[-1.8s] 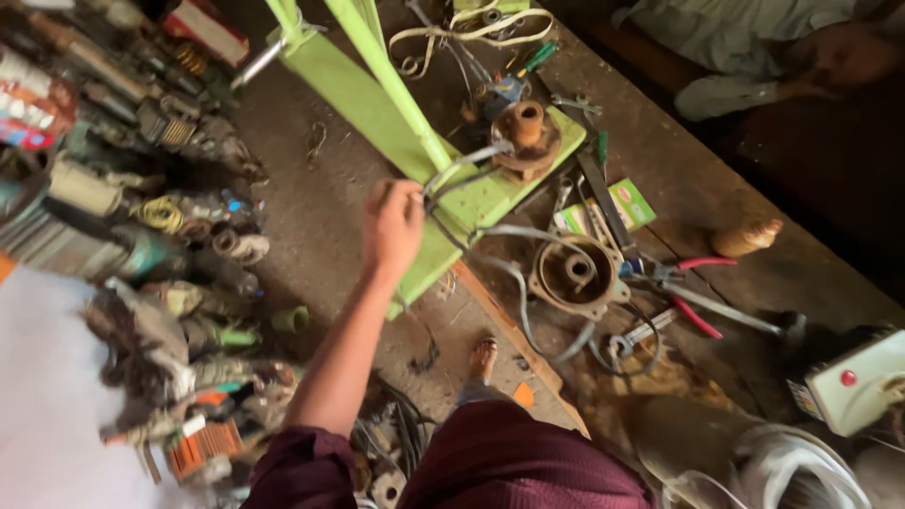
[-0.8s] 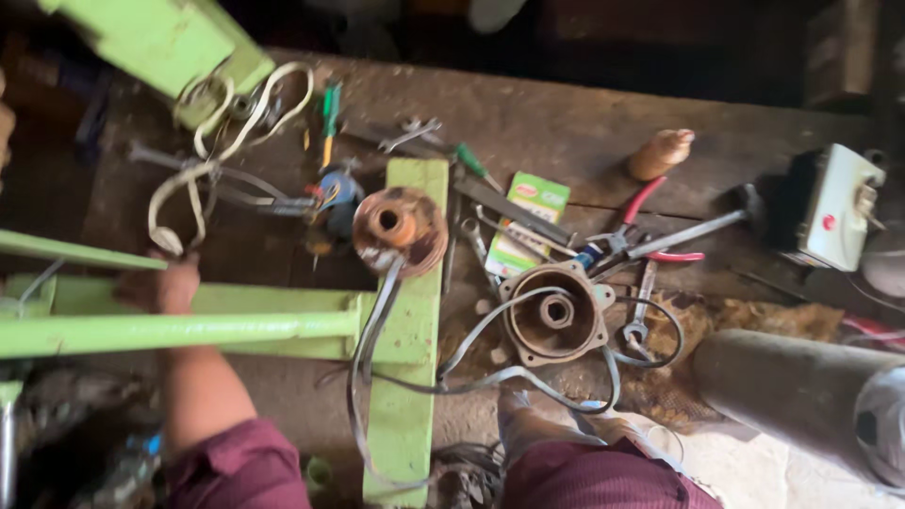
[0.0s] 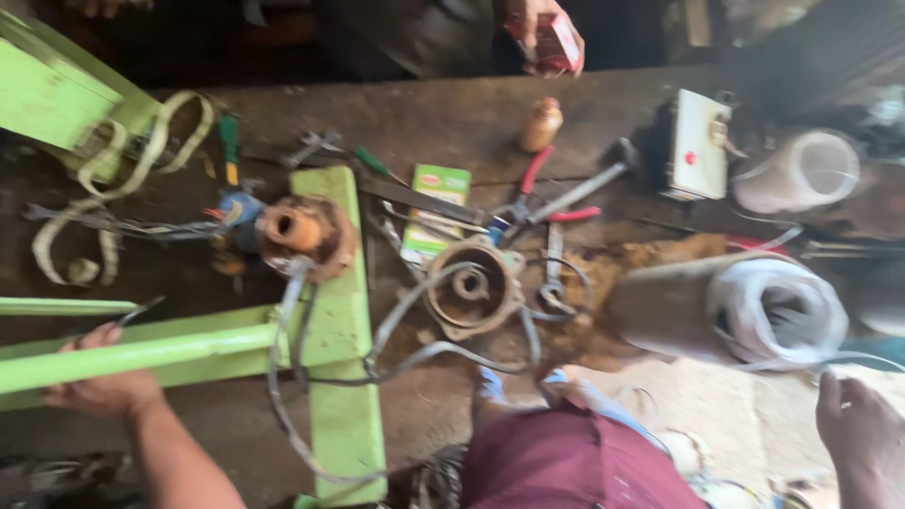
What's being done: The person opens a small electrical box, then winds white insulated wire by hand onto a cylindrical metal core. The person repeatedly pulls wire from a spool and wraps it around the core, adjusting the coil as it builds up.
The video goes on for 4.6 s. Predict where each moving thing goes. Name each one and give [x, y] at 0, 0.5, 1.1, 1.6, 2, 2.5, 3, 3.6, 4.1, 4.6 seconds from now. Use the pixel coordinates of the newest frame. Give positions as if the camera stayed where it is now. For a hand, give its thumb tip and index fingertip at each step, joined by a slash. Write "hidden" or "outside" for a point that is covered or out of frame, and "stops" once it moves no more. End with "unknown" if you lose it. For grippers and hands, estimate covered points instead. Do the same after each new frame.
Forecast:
cylindrical metal core with white wire winding: [735, 308] [735, 308] [735, 308] [735, 308] [735, 308] [735, 308] [735, 308] [735, 308] [735, 308] [721, 284]
dark metal wire cutters: [130, 317] [472, 371] outside [846, 403] [768, 388] [762, 375] [735, 382] [849, 307] stops
short length of white tie wire: hidden [778, 381] [809, 378] [798, 383] [826, 402] [836, 408] [749, 417] outside outside outside
right hand: [830, 359]/[839, 376] outside outside [904, 448]/[875, 433] [854, 410]/[787, 405] [838, 401]/[797, 409] [794, 420]/[782, 438] outside outside outside

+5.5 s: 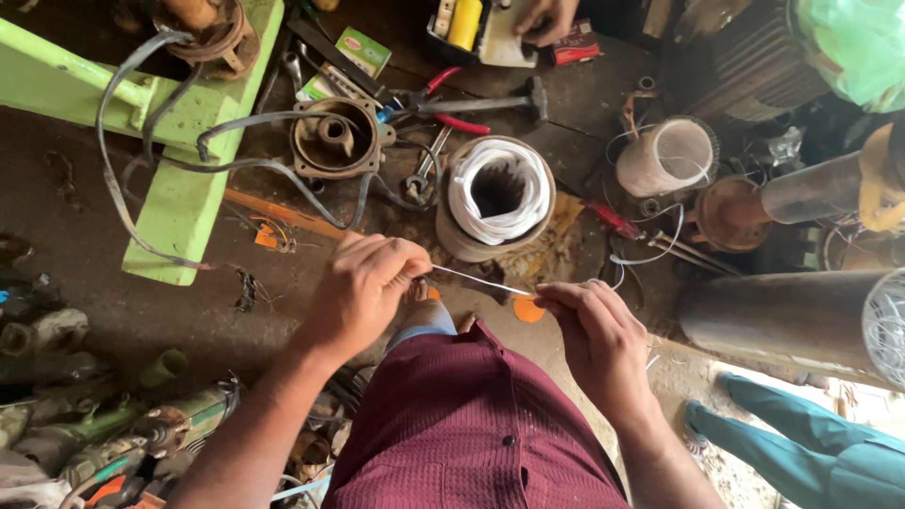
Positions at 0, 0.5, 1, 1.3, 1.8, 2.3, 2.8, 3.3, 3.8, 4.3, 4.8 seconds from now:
short length of white tie wire: [484, 280] [489, 266] [551, 208] [588, 188] [582, 195] [597, 206] [598, 213] [626, 232] [606, 215] [581, 192] [550, 165]
left hand: [428, 271]/[418, 270] [457, 280]/[426, 288] [445, 217]/[441, 174] [472, 228]/[480, 207] [470, 225]/[475, 205] [475, 224]/[483, 208] [480, 228]/[487, 202] [479, 240]/[487, 219] [493, 227]/[498, 209] [492, 231]/[499, 211] [454, 210]/[449, 180]
right hand: [552, 302]/[550, 289] [537, 283]/[536, 274] [518, 250]/[538, 214] [480, 243]/[484, 200] [482, 250]/[488, 208] [500, 247]/[498, 206] [496, 251]/[502, 199] [504, 262]/[505, 218] [512, 250]/[515, 207] [527, 233]/[508, 201] [572, 171]/[558, 149]

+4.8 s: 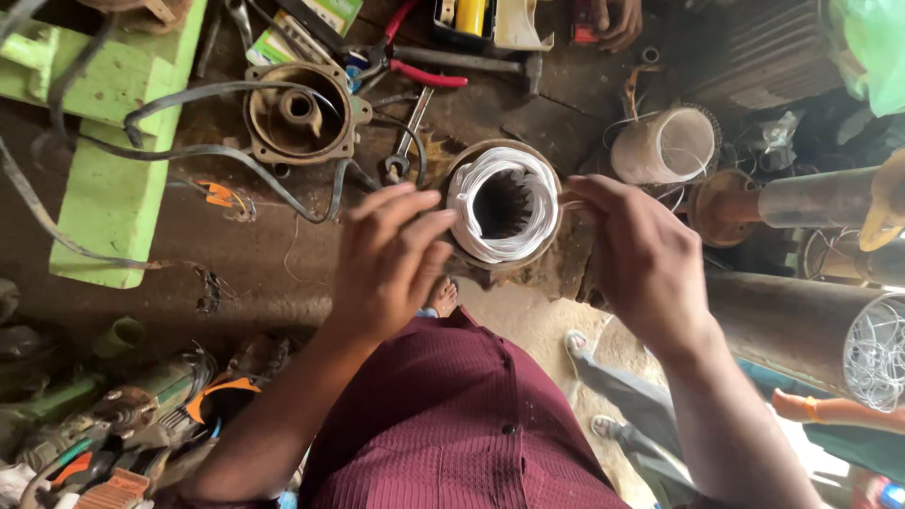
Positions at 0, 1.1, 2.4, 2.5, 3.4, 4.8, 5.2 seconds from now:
short length of white tie wire: [568, 204] [528, 271] [514, 356] [510, 389] [527, 279] [570, 297] [530, 275]
left hand: [457, 247]/[453, 216] [505, 306]/[505, 295] [499, 317]/[514, 299] [520, 314]/[526, 295] [519, 300]/[509, 283] [515, 275]/[506, 263] [508, 270]/[498, 260]
right hand: [592, 211]/[580, 189] [561, 242]/[537, 222] [542, 397]/[536, 405] [533, 460]/[527, 456] [527, 216]/[522, 211] [537, 283]/[550, 254] [537, 272]/[547, 259]

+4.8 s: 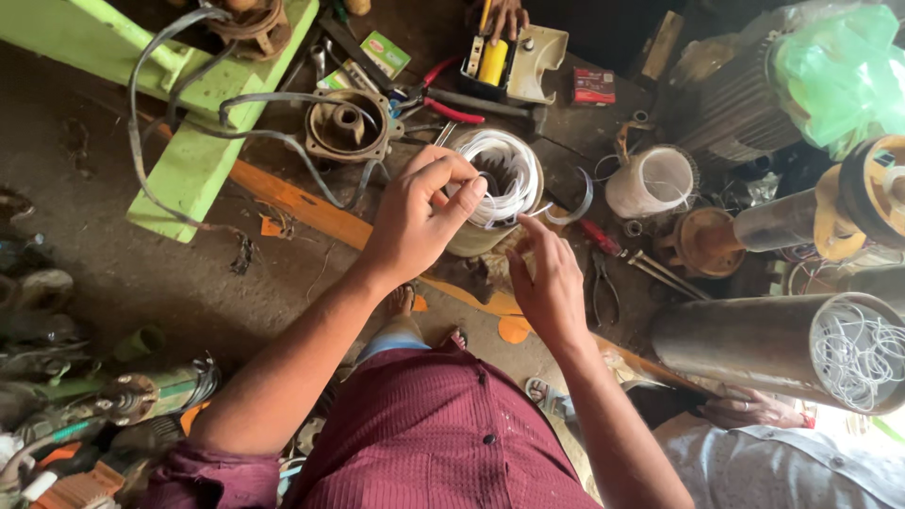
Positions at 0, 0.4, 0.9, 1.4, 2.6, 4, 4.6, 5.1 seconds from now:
short length of white tie wire: [526, 213] [502, 216] [513, 227] [504, 243] [462, 245] [477, 219] [481, 209] [435, 198]
left hand: [479, 183]/[476, 182] [476, 185]/[471, 185] [477, 190]/[472, 193] [451, 148]/[454, 165] [503, 173]/[466, 181] [482, 267]/[470, 245] [465, 212]/[441, 206] [410, 200]/[403, 180]
right hand: [515, 248]/[526, 218] [514, 234]/[521, 216] [534, 229]/[540, 204] [545, 311]/[562, 291] [475, 294]/[464, 295] [478, 274]/[489, 260] [549, 216]/[536, 221] [579, 252]/[590, 252]

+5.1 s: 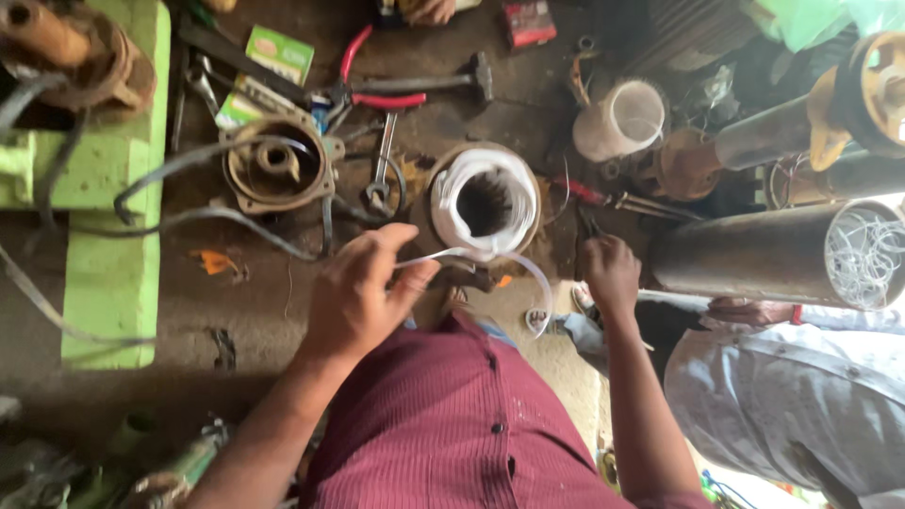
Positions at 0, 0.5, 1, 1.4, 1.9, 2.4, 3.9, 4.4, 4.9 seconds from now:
cylindrical metal core with white wire winding: [482, 204] [482, 204] [482, 204] [482, 204] [482, 204] [482, 204] [482, 204] [483, 184] [485, 189]
dark metal wire cutters: [590, 229] [604, 235] [500, 280] [499, 266] [579, 276] [630, 292] hidden [662, 250] hidden
short length of white tie wire: [460, 254] [501, 286] [510, 284] [510, 290] [417, 330] [650, 278] [572, 248] [632, 208] [609, 218]
left hand: [434, 266]/[416, 246] [510, 263]/[509, 244] [504, 305]/[495, 299] [501, 308]/[506, 277] [453, 329]/[424, 316] [629, 298]/[624, 302] [644, 118]/outside [502, 215]/[479, 208] [497, 224]/[487, 205]
right hand: [590, 228]/[597, 221] [611, 240]/[606, 248] [535, 293]/[500, 298] [531, 276]/[507, 287] [574, 293]/[571, 276] [654, 280]/[616, 268] [613, 210]/[603, 192] [533, 254]/[535, 204] [537, 249]/[536, 189]

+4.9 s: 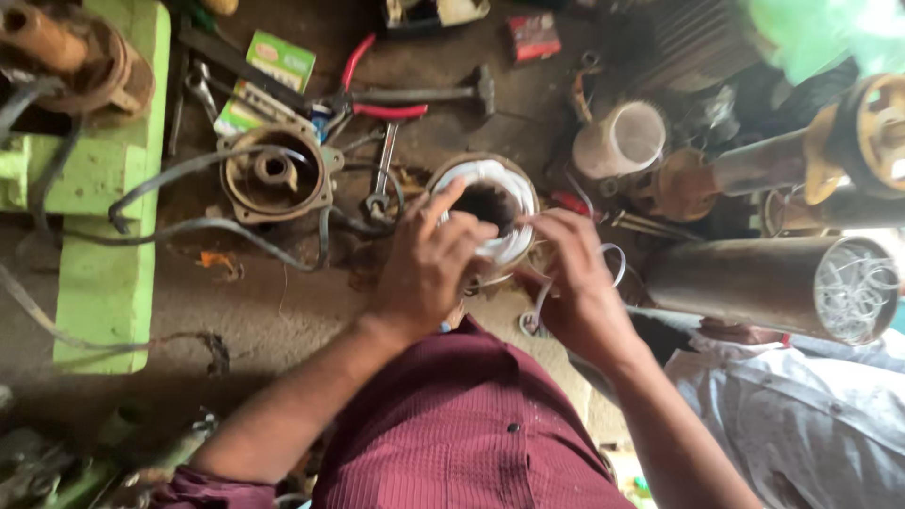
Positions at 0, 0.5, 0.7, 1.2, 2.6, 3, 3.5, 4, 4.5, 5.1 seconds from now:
short length of white tie wire: [601, 254] [485, 229] [484, 231] [469, 222] [497, 265] [481, 279] [474, 284] [466, 228] [467, 280] [450, 215]
left hand: [490, 253]/[482, 233] [481, 249]/[475, 218] [475, 239]/[462, 223] [468, 241]/[460, 225] [464, 286]/[464, 260] [455, 276]/[453, 255] [434, 278]/[430, 265] [417, 261]/[415, 251] [415, 265]/[414, 255] [432, 263]/[426, 241]
right hand: [529, 279]/[530, 222] [498, 249]/[489, 216] [507, 241]/[492, 210] [476, 238]/[468, 205] [488, 217]/[492, 222] [481, 216]/[484, 220] [492, 216]/[491, 220] [479, 193]/[491, 196] [493, 217]/[482, 221] [471, 204]/[471, 196]

